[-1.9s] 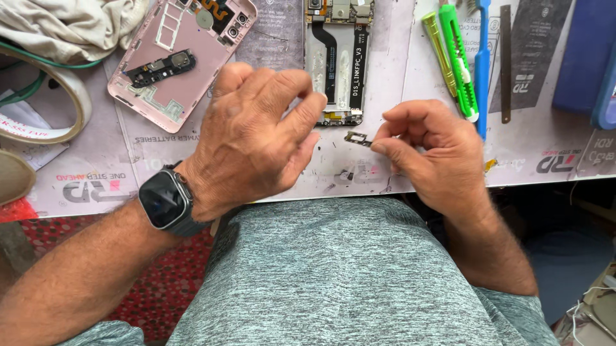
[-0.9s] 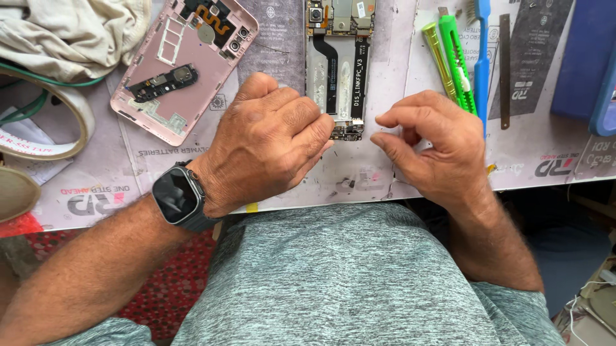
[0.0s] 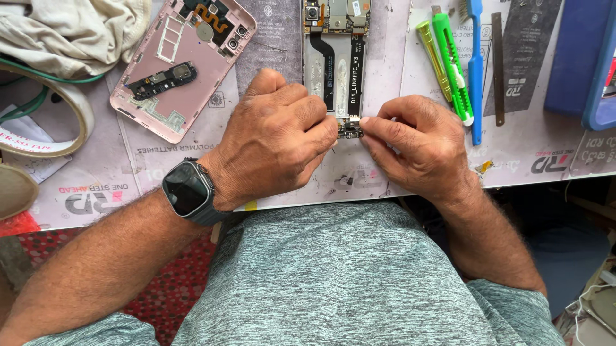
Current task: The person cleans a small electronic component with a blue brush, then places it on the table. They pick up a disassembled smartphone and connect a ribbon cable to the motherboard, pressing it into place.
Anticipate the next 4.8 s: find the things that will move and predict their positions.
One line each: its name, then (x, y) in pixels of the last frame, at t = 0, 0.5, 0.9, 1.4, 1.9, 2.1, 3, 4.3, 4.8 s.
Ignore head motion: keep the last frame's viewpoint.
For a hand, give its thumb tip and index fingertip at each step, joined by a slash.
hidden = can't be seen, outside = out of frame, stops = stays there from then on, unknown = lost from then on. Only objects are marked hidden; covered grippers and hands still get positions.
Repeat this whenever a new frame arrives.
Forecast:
small black electronic component: (348, 130) (347, 128) (348, 128) (346, 129) (344, 131) (357, 145) (357, 121) (349, 122) (350, 129)
left hand: (329, 139)/(325, 132) (327, 134)/(328, 121) (333, 139)/(327, 125) (332, 143)/(330, 121) (337, 148)/(336, 124) (341, 156)/(339, 119) (342, 145)/(349, 110) (335, 131)/(340, 112) (332, 138)/(339, 123)
right hand: (364, 133)/(366, 121) (361, 133)/(366, 121) (362, 135)/(369, 122) (361, 135)/(368, 123) (353, 146)/(357, 130) (358, 152)/(363, 137) (373, 127)/(375, 119) (387, 127)/(400, 108) (361, 136)/(371, 125)

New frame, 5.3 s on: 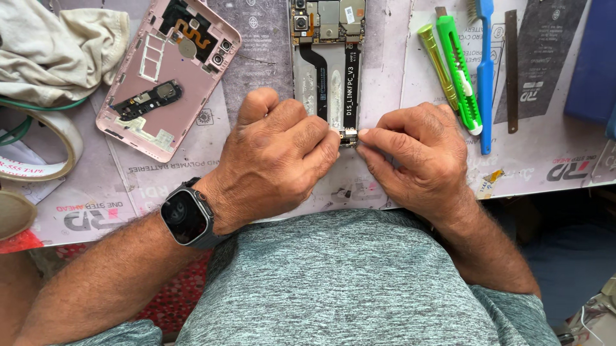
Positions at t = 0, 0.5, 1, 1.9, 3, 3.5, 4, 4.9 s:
disassembled smartphone with exposed motherboard: (326, 69) (326, 69) (326, 69) (326, 69) (326, 69) (326, 69) (333, 71) (341, 59)
left hand: (327, 146)/(333, 138) (332, 148)/(334, 138) (339, 155)/(334, 139) (329, 150)/(333, 142) (333, 154)/(333, 140) (320, 154)/(321, 127) (313, 144)/(322, 136) (322, 135)/(297, 36)
right hand: (358, 146)/(366, 135) (357, 148)/(365, 136) (353, 153)/(362, 136) (353, 150)/(362, 139) (355, 148)/(365, 135) (364, 70)/(381, 1) (324, 29)/outside outside

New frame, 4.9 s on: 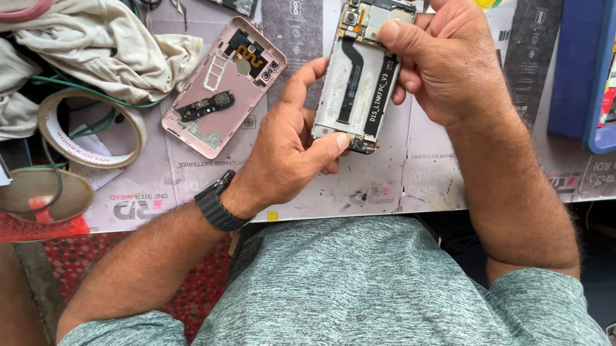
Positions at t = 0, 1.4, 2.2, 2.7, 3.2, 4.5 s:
small black electronic component: (362, 145) (367, 150) (362, 153) (357, 136) (353, 127) (353, 132)
disassembled smartphone with exposed motherboard: (362, 75) (365, 76) (352, 79) (334, 65) (321, 57) (328, 64)
left hand: (342, 137)/(324, 62) (335, 139)/(327, 65) (352, 152)/(327, 59) (349, 135)/(310, 48) (342, 131)/(302, 47) (341, 136)/(308, 58)
right hand: (389, 29)/outside (390, 32)/(398, 64) (377, 38)/(368, 22) (386, 95)/(380, 22) (358, 135)/(354, 95) (365, 132)/(357, 108)

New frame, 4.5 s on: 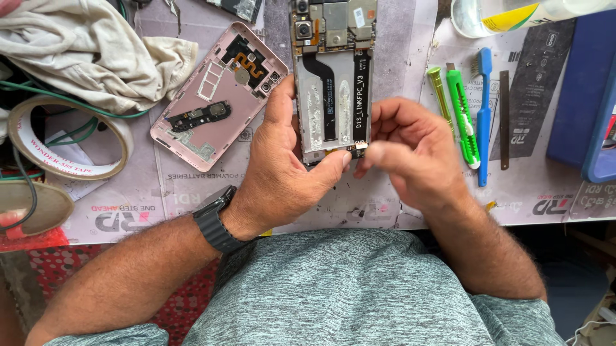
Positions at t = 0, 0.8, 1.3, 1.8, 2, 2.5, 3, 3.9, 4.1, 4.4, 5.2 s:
small black electronic component: (355, 152) (379, 147) (393, 144) (388, 116) (388, 115) (383, 116) (379, 114) (376, 118) stops
disassembled smartphone with exposed motherboard: (333, 79) (340, 144) (361, 182) (368, 159) (368, 155) (364, 158) (362, 158) stops
left hand: (343, 155)/(313, 71) (381, 237)/(375, 209) (369, 172)/(372, 159) (372, 147)/(377, 135) (372, 143)/(377, 123) (372, 121)/(379, 120) (369, 121)/(371, 124) (363, 124)/(370, 122) (364, 126)/(369, 125) (365, 125)/(370, 124) (364, 126)/(373, 121)
right hand: (368, 153)/(361, 125) (412, 173)/(397, 152) (404, 159)/(390, 145) (402, 125)/(387, 112) (397, 126)/(388, 115) (394, 131)/(385, 119) (388, 127)/(383, 117) (385, 132)/(379, 119) stops

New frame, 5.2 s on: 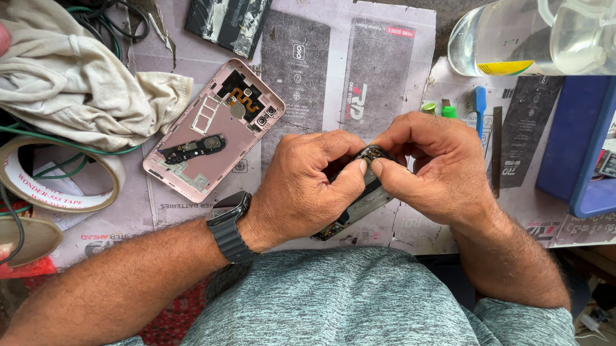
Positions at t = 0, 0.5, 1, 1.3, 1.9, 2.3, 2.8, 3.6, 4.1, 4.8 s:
left hand: (361, 165)/(370, 159) (356, 168)/(365, 164) (355, 166)/(363, 163) (357, 164)/(363, 163) (361, 165)/(354, 170) (363, 165)/(353, 172) (358, 162)/(360, 161) (358, 159)/(351, 167) (359, 162)/(356, 164) (362, 163)/(353, 168)

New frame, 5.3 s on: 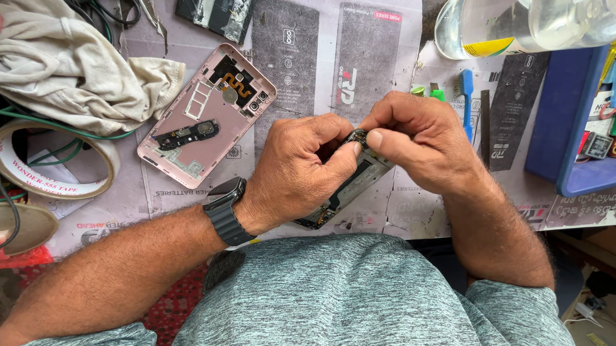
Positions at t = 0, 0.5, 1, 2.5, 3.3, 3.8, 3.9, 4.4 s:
disassembled smartphone with exposed motherboard: (344, 181) (345, 179) (341, 181) (336, 182) (333, 186) stops
right hand: (373, 136)/(366, 137) (380, 140)/(368, 136) (384, 154)/(363, 131) (368, 143)/(368, 133) (367, 147)/(369, 140) (367, 155)/(364, 142) stops

